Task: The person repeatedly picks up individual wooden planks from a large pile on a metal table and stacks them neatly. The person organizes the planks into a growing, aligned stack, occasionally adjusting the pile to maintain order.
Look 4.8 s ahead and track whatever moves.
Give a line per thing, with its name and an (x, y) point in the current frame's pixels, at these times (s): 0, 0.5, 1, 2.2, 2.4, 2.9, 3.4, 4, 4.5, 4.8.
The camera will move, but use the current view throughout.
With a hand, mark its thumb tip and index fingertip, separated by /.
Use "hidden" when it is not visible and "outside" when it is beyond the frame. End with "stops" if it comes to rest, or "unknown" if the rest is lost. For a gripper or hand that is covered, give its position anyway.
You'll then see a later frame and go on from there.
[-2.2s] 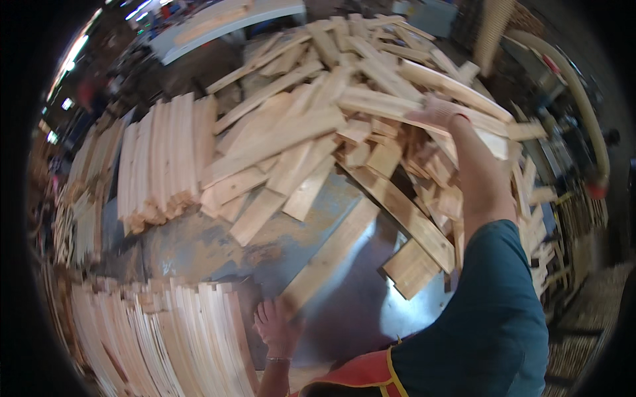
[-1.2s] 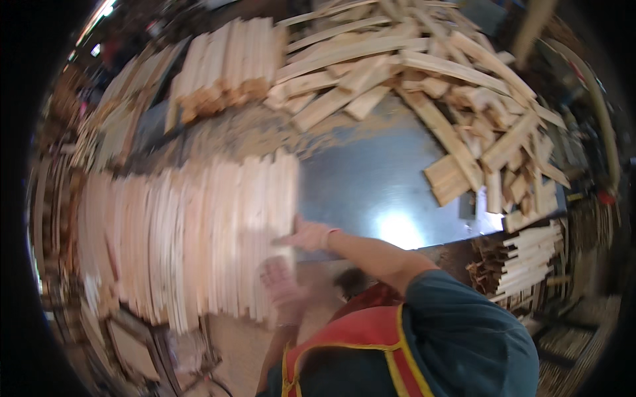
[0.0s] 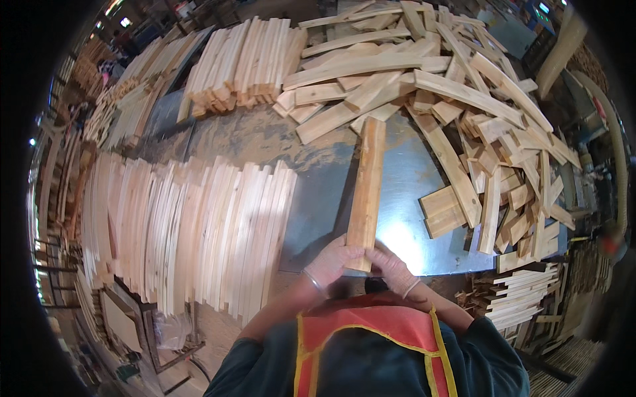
yellowish wooden plank: (366, 194) (410, 74) (419, 14) hidden hidden hidden hidden hidden hidden hidden
pale wooden plank: (467, 96) (467, 96) (460, 94) (314, 232) (280, 222) hidden hidden hidden hidden hidden
pale wooden plank: (353, 67) (353, 67) (353, 67) (339, 223) (305, 213) (294, 226) hidden hidden hidden hidden
pale wooden plank: hidden hidden hidden (380, 75) (380, 75) (391, 70) (386, 120) (343, 240) (324, 216) hidden
pale wooden plank: (343, 112) (343, 112) (343, 112) (343, 112) (343, 112) (343, 112) (376, 173) (334, 175) (287, 204) hidden
wide wooden plank: hidden hidden hidden hidden hidden hidden hidden hidden (529, 147) (501, 168)
left hand: (363, 249)/(369, 239) (337, 266)/(327, 239) (368, 245)/(357, 222) (319, 264)/(308, 250) (303, 260)/(283, 242) (284, 260)/(274, 247) (302, 258)/(282, 232) (327, 235)/(332, 225) (298, 279)/(273, 264) (302, 254)/(284, 228)
right hand: (368, 252)/(365, 243) (399, 156)/(403, 162) (450, 110)/(450, 83) (343, 267)/(344, 256) (303, 287)/(307, 271) (381, 91)/(379, 96) (373, 179)/(374, 171) (334, 252)/(340, 225) (308, 236)/(306, 227) (485, 206)/(464, 198)

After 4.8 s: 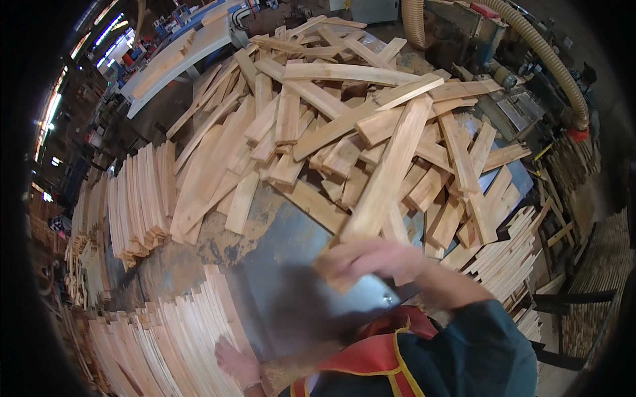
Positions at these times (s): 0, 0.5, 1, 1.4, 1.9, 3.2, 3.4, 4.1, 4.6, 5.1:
wide wooden plank: (388, 179) (403, 219) (320, 258) (246, 315) (239, 334) hidden hidden hidden hidden hidden
brownish wooden plank: hidden hidden hidden hidden (228, 382) (228, 382) (228, 382) (274, 337) (253, 313) (256, 332)
yellowish plank with dark mark: hidden hidden hidden hidden (374, 142) (302, 272) (275, 313) (238, 318) (243, 344) hidden
left hand: (244, 351)/(219, 339) (395, 264)/(387, 254) (309, 316)/(308, 305) (269, 358)/(258, 350) (311, 319)/(293, 299) (301, 338)/(284, 322) (290, 333)/(285, 321) (279, 369)/(248, 357) (295, 372)/(262, 363) (297, 370)/(270, 361)
right hand: (349, 267)/(329, 263) (418, 165)/(417, 158) (321, 218)/(318, 207) (322, 284)/(320, 270) (372, 133)/(380, 102) (305, 299)/(306, 285) (301, 315)/(298, 295) (297, 334)/(299, 305) (274, 364)/(270, 349) (346, 165)/(350, 132)

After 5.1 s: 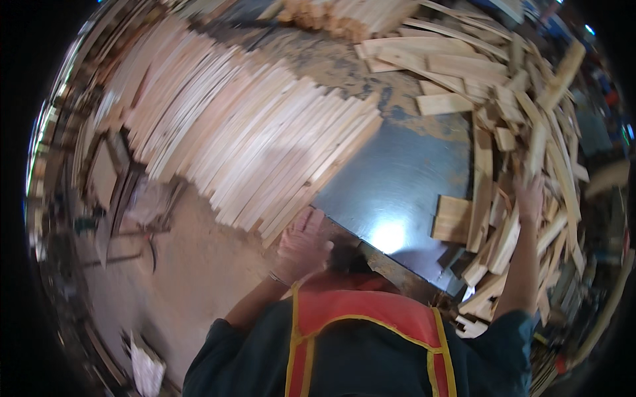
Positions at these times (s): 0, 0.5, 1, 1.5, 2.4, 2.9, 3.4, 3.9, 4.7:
pale wooden plank: (542, 134) (468, 189) (340, 182) (332, 172) (332, 172) hidden hidden hidden hidden
tan wooden plank: hidden hidden (300, 157) (324, 126) (321, 150) (344, 162) (359, 157) (359, 157) hidden
yellowish wooden plank: hidden hidden hidden (484, 209) (499, 198) (363, 178) (361, 170) (361, 170) hidden
pale wooden plank: hidden hidden hidden (490, 275) (490, 275) (490, 275) (485, 281) (497, 253) (352, 174)
pale wooden plank: hidden hidden hidden hidden (532, 155) (532, 155) (532, 155) (532, 155) (484, 189)
tan wooden plank: hidden hidden hidden (511, 135) (511, 135) (511, 135) (511, 135) (511, 135) (466, 161)
left hand: (328, 245)/(316, 213) (260, 238)/(262, 241) (259, 206)/(275, 206) (281, 205)/(275, 165) (302, 209)/(312, 191) (308, 220)/(307, 192) (360, 240)/(373, 209) (427, 288)/(440, 249) (369, 221)/(369, 190)
right hand: (518, 180)/(537, 171) (475, 189)/(483, 167) (338, 175)/(352, 161) (345, 181)/(364, 162) (463, 225)/(496, 230) (338, 205)/(353, 197) (482, 282)/(503, 285) (484, 273)/(493, 266) (475, 189)/(468, 181)

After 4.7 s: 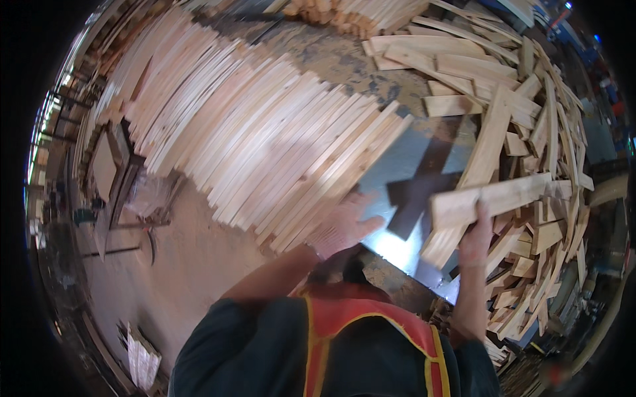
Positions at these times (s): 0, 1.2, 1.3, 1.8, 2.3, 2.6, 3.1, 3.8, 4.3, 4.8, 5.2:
pale wooden plank: (492, 198) (321, 154) (335, 156) hidden hidden hidden hidden hidden hidden hidden hidden
tan wooden plank: (477, 169) (288, 187) (268, 197) (268, 197) hidden hidden hidden hidden hidden hidden hidden
pale wooden plank: hidden hidden hidden hidden hidden (299, 174) (367, 196) (407, 197) (350, 139) hidden hidden
left hand: (371, 224)/(373, 191) (328, 236)/(320, 198) (336, 239)/(325, 201) (236, 226)/(243, 231) (206, 208)/(231, 211) (188, 191)/(182, 168) (189, 144)/(186, 125) (351, 247)/(348, 219) (294, 197)/(291, 191) (158, 177)/(148, 164) (263, 230)/(267, 223)
right hand: (482, 198)/(475, 188) (354, 217)/(357, 205) (358, 210)/(359, 198) (363, 197)/(367, 191) (322, 152)/(336, 149) (267, 161)/(306, 135) (334, 239)/(359, 229) (371, 257)/(368, 230) (387, 219)/(391, 208) (334, 215)/(357, 199) (358, 200)/(375, 188)

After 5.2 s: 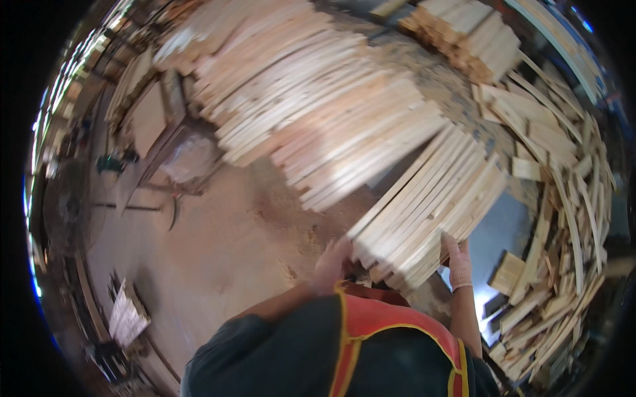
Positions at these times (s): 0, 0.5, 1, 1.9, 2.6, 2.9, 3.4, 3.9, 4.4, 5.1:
bundle of aligned planks: (427, 208) (444, 212) (552, 146) (416, 203) (429, 207) (433, 203) (441, 79) outside (367, 8) (372, 2)
left hand: (352, 245)/(351, 237) (428, 205)/(406, 182) (521, 171)/(499, 106) (320, 184)/(316, 158) (352, 240)/(351, 225) (382, 235)/(374, 196) (379, 123)/(361, 74) outside (339, 7)/(326, 8) (405, 57)/(424, 45)
right hand: (448, 237)/(457, 228) (474, 217)/(477, 211) (568, 209)/(574, 195) (433, 245)/(438, 233) (461, 241)/(464, 236) (462, 239)/(462, 244) (485, 140)/(483, 133) outside (375, 11)/(379, 17) (511, 154)/(520, 153)

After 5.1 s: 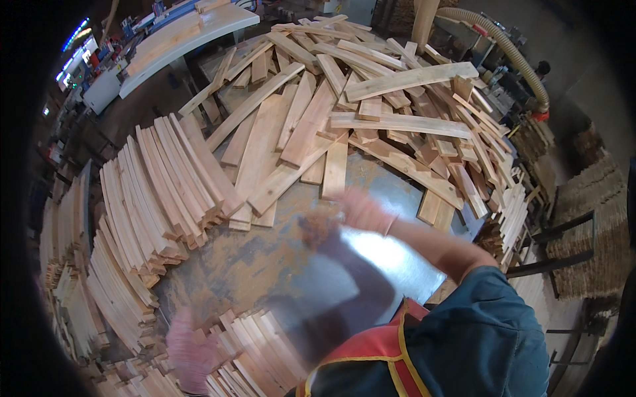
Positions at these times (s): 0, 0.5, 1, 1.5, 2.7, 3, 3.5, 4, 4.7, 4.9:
bundle of thick planks: (161, 189) (161, 189) (161, 189) (161, 189) (155, 198) (136, 234) (134, 240) (134, 224) stops
pale wooden plank: (323, 223) (387, 177) (297, 354) (289, 362) hidden hidden hidden hidden hidden hidden
left hand: (215, 340)/(191, 308) (383, 297)/(350, 277) (301, 350)/(278, 343) (291, 323)/(261, 312) (131, 233)/(128, 243) (106, 262)/(103, 264) (98, 256)/(102, 255) (90, 280)/(90, 279) (290, 304)/(269, 277) (275, 233)/(261, 209)
right hand: (329, 220)/(323, 198) (415, 208)/(402, 176) (399, 294)/(384, 270) (360, 232)/(346, 214) (193, 173)/(200, 172) (153, 236)/(162, 242) (151, 256)/(160, 263) (170, 279)/(176, 267) (353, 170)/(360, 162) (343, 170)/(346, 162)

